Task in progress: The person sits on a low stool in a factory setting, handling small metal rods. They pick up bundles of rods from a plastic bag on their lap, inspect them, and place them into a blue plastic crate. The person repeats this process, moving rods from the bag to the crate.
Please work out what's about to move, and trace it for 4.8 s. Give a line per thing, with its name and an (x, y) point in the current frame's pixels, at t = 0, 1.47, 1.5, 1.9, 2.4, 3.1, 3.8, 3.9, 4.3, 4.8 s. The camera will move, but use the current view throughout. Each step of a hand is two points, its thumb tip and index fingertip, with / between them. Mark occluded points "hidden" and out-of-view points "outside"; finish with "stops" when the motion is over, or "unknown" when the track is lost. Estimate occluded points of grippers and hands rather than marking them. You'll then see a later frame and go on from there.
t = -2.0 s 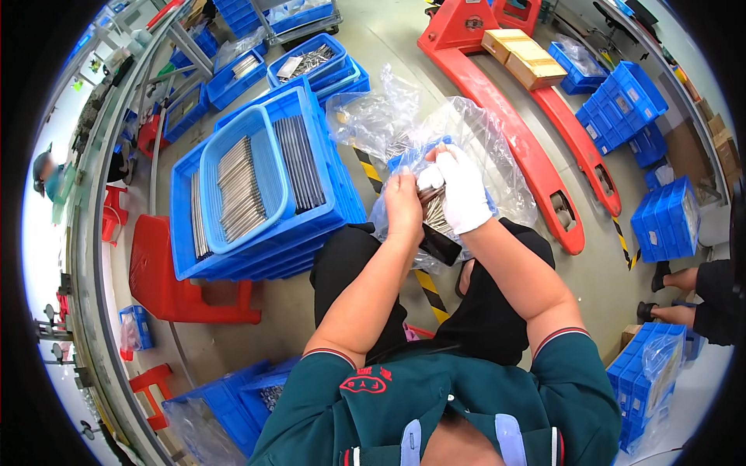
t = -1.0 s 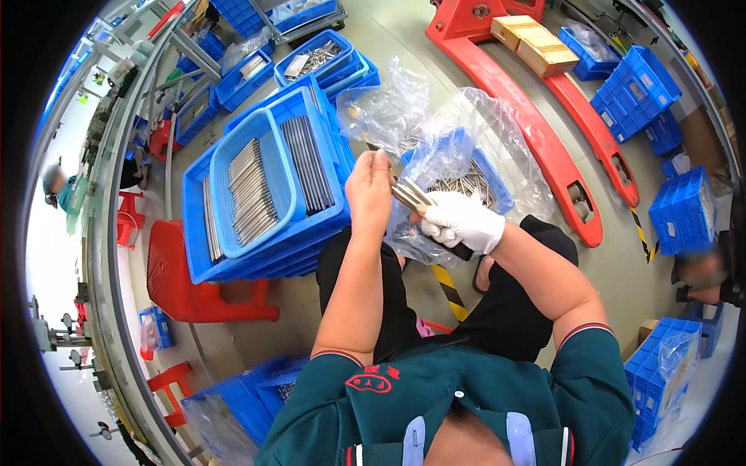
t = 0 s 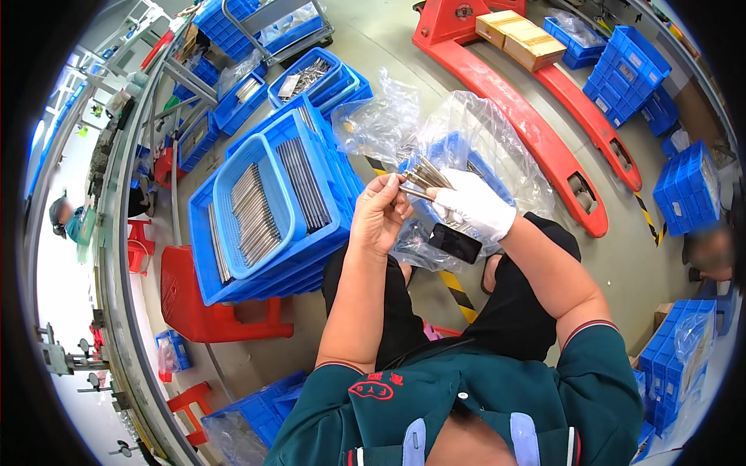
bundle of metal rods: (428, 183) (436, 178) (435, 177) (425, 186) (430, 190) (426, 193) (421, 201) stops
left hand: (391, 178)/(400, 179) (406, 184)/(411, 184) (407, 185)/(411, 185) (392, 179)/(397, 183) (402, 189)/(403, 194) (391, 184)/(397, 188) (397, 191)/(400, 195) (396, 189)/(399, 194) (393, 183)/(398, 185) (402, 186)/(407, 193)
right hand: (433, 193)/(435, 201) (436, 185)/(435, 191) (435, 186)/(434, 192) (430, 198)/(434, 206) (433, 196)/(440, 197) (430, 197)/(433, 197) (429, 208)/(435, 205) (429, 206)/(434, 205) (424, 202)/(431, 215) (421, 203)/(430, 216)

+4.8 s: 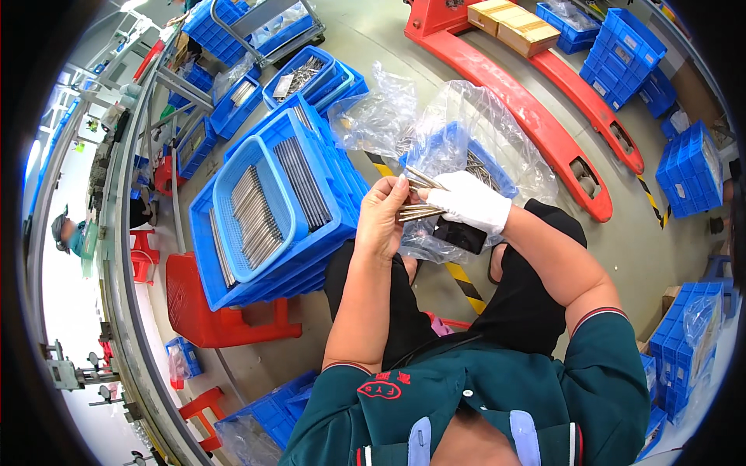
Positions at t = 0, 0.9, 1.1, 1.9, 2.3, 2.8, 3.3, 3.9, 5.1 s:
bundle of metal rods: (423, 197) (421, 197) (423, 195) (421, 196) (420, 191) (425, 190) (421, 207) (417, 209) (417, 212)
left hand: (402, 179)/(407, 186) (407, 188)/(407, 195) (408, 187)/(411, 192) (402, 190)/(406, 187) (401, 183)/(412, 183) (383, 179)/(387, 177) (398, 193)/(401, 188) (390, 188)/(398, 190) (375, 177)/(382, 180)
right hand: (422, 195)/(432, 207) (422, 196)/(426, 194) (421, 195)/(427, 199) (422, 196)/(419, 194) (421, 191)/(416, 191) (424, 190)/(430, 200) (420, 209)/(429, 212) (419, 211)/(423, 211) (417, 214)/(429, 217)

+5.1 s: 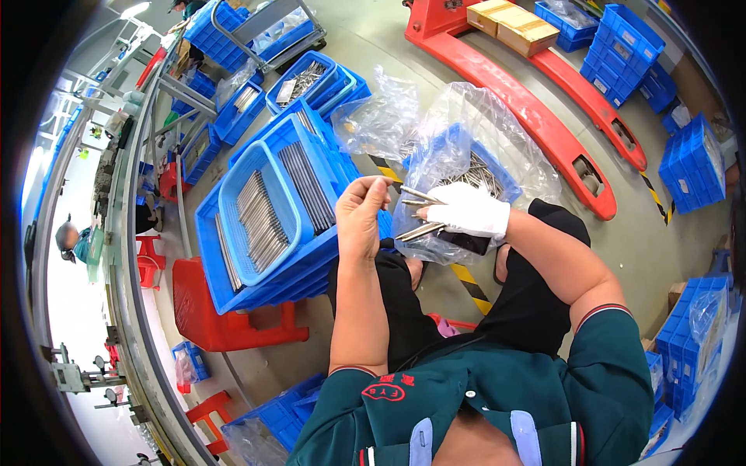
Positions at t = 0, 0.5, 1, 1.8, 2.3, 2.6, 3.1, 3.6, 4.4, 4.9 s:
bundle of metal rods: (422, 213) (420, 218) (419, 217) (419, 213) (417, 215) (415, 220) (287, 234) (244, 237) (252, 261) (240, 277)
left hand: (379, 180)/(387, 182) (398, 191)/(401, 190) (390, 187)/(400, 192) (397, 186)/(407, 188) (402, 189)/(404, 188) (404, 195)/(404, 195) (264, 211)/(278, 217) (235, 226)/(243, 229) (246, 256)/(246, 259) (234, 253)/(250, 259)
right hand: (422, 215)/(434, 218) (420, 224)/(432, 224) (420, 221)/(431, 222) (418, 218)/(429, 225) (419, 218)/(424, 221) (420, 222)/(425, 223) (303, 232)/(319, 226) (254, 237)/(260, 229) (272, 256)/(274, 246) (244, 255)/(253, 245)

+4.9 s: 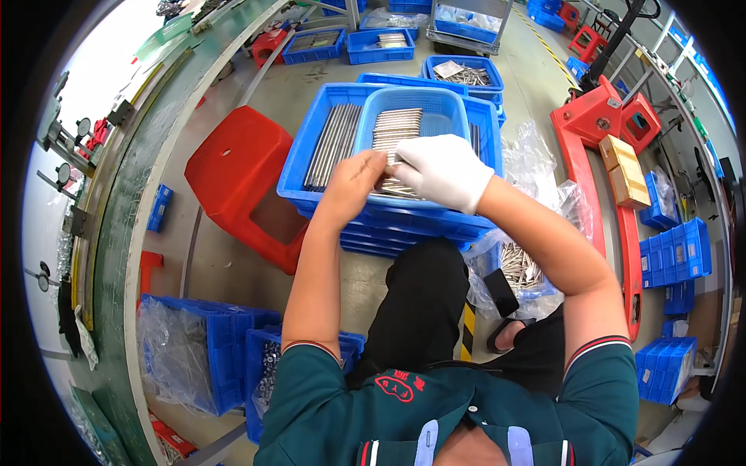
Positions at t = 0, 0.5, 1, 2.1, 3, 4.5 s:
single metal rod: (393, 164) (456, 192) (379, 188) (382, 184) (425, 203) (425, 203)
left hand: (387, 158)/(388, 176) (437, 268)/(431, 276) (537, 300)/(539, 289) (543, 293)/(549, 282) (543, 289)/(543, 284) (541, 268)/(540, 267)
right hand: (401, 170)/(411, 169) (472, 189)/(478, 186) (389, 184)/(387, 180) (394, 185)/(386, 180) (417, 160)/(415, 155) (467, 152)/(457, 145)

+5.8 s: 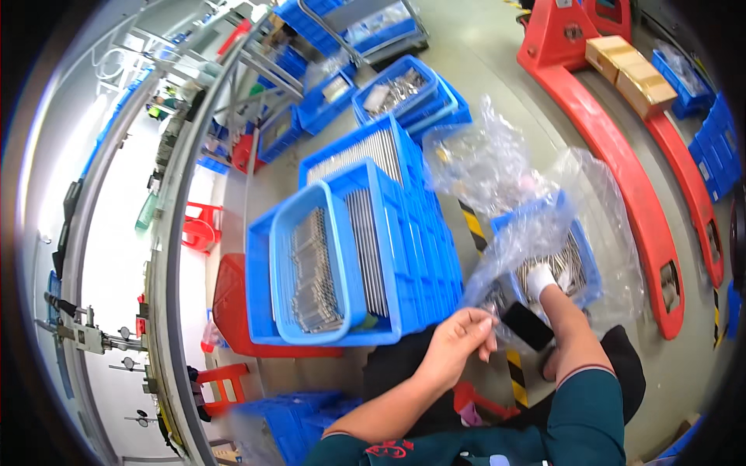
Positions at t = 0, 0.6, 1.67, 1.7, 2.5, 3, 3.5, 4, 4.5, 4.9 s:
small bundle of metal rods: hidden hidden hidden hidden hidden (554, 281) (525, 314) (522, 319) (508, 323) (503, 321)
left hand: (490, 323)/(496, 324) (489, 325)/(496, 324) (495, 328)/(500, 329) (495, 329)/(501, 329) (497, 320)/(502, 319) (480, 290)/(486, 290) (490, 301)/(503, 301) (488, 317)/(501, 321) (485, 324)/(495, 326) (486, 321)/(494, 324)
right hand: (534, 280)/(536, 278) (540, 291)/(543, 290) (536, 283)/(539, 280) (536, 283)/(538, 281) (554, 289)/(555, 288) (555, 298)/(564, 292) (534, 336)/(538, 320) (527, 339)/(539, 322) (519, 342)/(528, 328) (512, 336)/(523, 326)

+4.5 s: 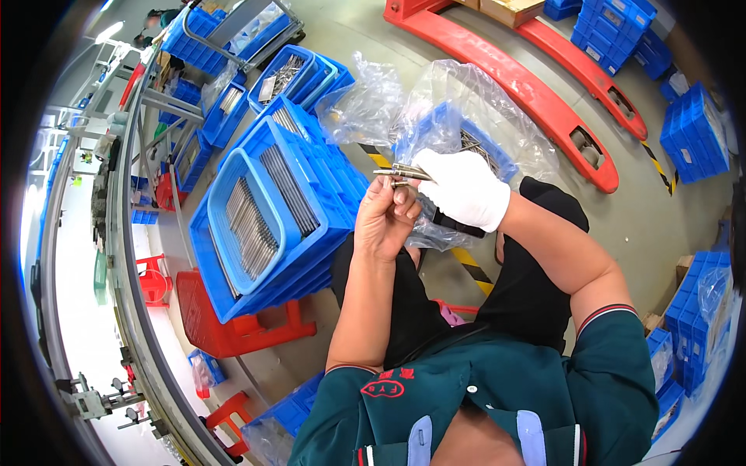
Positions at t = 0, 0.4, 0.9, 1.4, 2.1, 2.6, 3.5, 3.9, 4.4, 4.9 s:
small bundle of metal rods: (404, 174) (401, 176) (401, 169) (405, 183) (413, 179) (406, 208) (397, 200) (401, 207) (408, 200) (411, 200)
left hand: (386, 181)/(395, 180) (387, 181)/(396, 181) (379, 180)/(383, 179) (367, 184)/(376, 181) (367, 186)/(369, 183) (385, 193)/(389, 189) (381, 190)/(388, 198) (381, 199)/(385, 203) (392, 194)/(398, 194) (382, 192)/(386, 189)
right hand: (422, 184)/(426, 174) (415, 184)/(423, 176) (413, 176)/(420, 169) (416, 190)/(420, 184) (416, 181)/(425, 184) (405, 206)/(420, 217) (400, 200)/(420, 201) (399, 211)/(415, 207) (403, 202)/(422, 201) (408, 206)/(422, 203)

